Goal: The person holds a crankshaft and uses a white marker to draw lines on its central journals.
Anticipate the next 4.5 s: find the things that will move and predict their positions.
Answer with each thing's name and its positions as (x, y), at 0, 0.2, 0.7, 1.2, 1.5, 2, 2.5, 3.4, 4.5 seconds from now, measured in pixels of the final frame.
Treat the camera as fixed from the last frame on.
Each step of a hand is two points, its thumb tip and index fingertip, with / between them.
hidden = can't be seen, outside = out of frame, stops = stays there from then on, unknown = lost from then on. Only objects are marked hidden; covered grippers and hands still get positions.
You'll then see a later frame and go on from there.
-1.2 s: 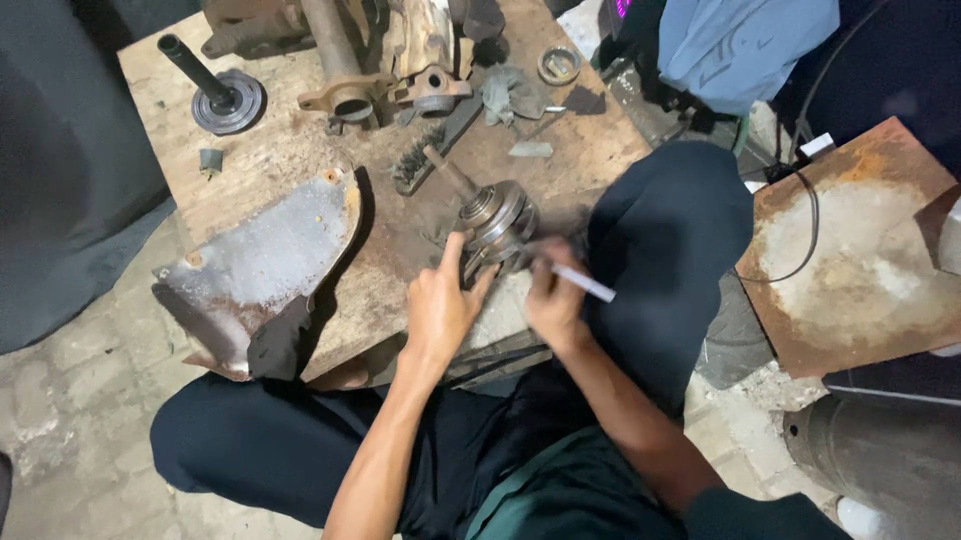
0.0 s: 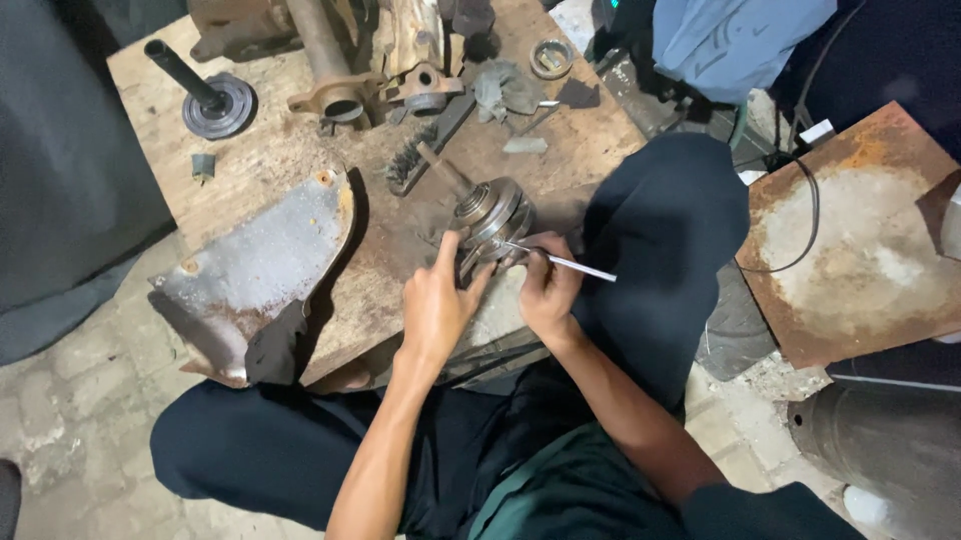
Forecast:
metal crankshaft with connecting rod: (493, 219) (490, 218) (489, 222) (492, 219) (494, 215) (488, 219) (488, 215) (497, 213) (481, 247)
thin white marker: (565, 262) (579, 245) (580, 235) (574, 235) (575, 239) (570, 239) (555, 246) (547, 275) (543, 318)
left hand: (497, 272)/(466, 241) (499, 274)/(471, 241) (468, 275)/(441, 245) (450, 266)/(442, 258) (465, 275)/(445, 272) (459, 263)/(446, 260) (454, 255)/(438, 255) (450, 242)/(449, 235) (429, 256)/(413, 234)
right hand: (536, 244)/(525, 247) (554, 231)/(547, 224) (580, 232)/(561, 235) (560, 226)/(553, 218) (569, 230)/(557, 217) (561, 235)/(553, 225) (550, 236)/(543, 217) (534, 262)/(504, 241) (517, 322)/(483, 315)

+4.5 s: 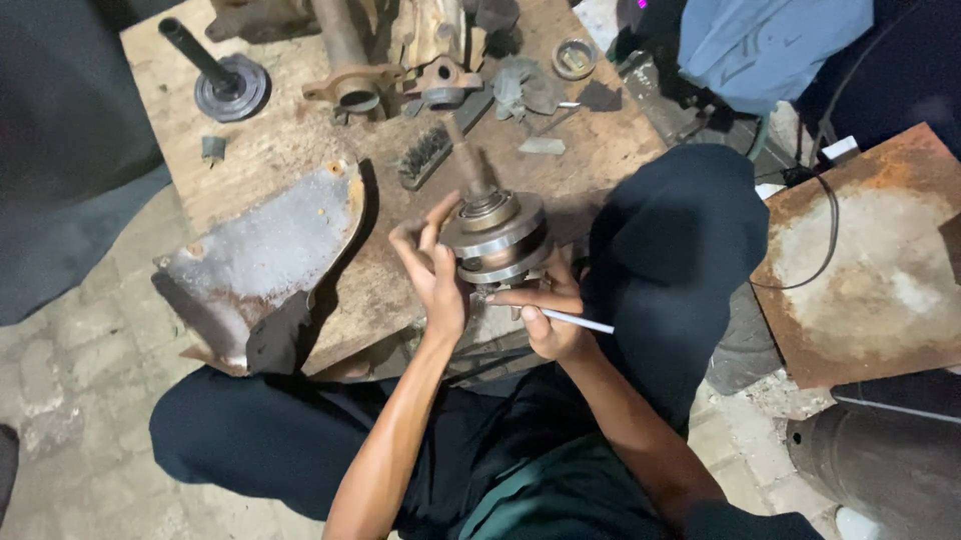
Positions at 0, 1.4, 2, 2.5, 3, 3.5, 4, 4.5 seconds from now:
metal crankshaft with connecting rod: (497, 240) (464, 240) (462, 242) (472, 236) (475, 230) (457, 238) (453, 239) (463, 240)
thin white marker: (556, 315) (522, 294) (516, 287) (536, 259) (557, 261) (546, 237) (528, 232) (554, 285)
left hand: (445, 247)/(429, 224) (408, 189)/(464, 197) (421, 193)/(431, 192) (445, 191)/(466, 197) (451, 186)/(473, 196) (468, 177)/(472, 183) (447, 199)/(481, 188) (458, 199)/(482, 192)
right hand: (530, 317)/(494, 309) (495, 289)/(472, 294) (492, 278)/(471, 283) (513, 257)/(512, 228) (534, 263)/(512, 260) (538, 222)/(512, 222) (509, 230)/(486, 227) (503, 276)/(507, 266)

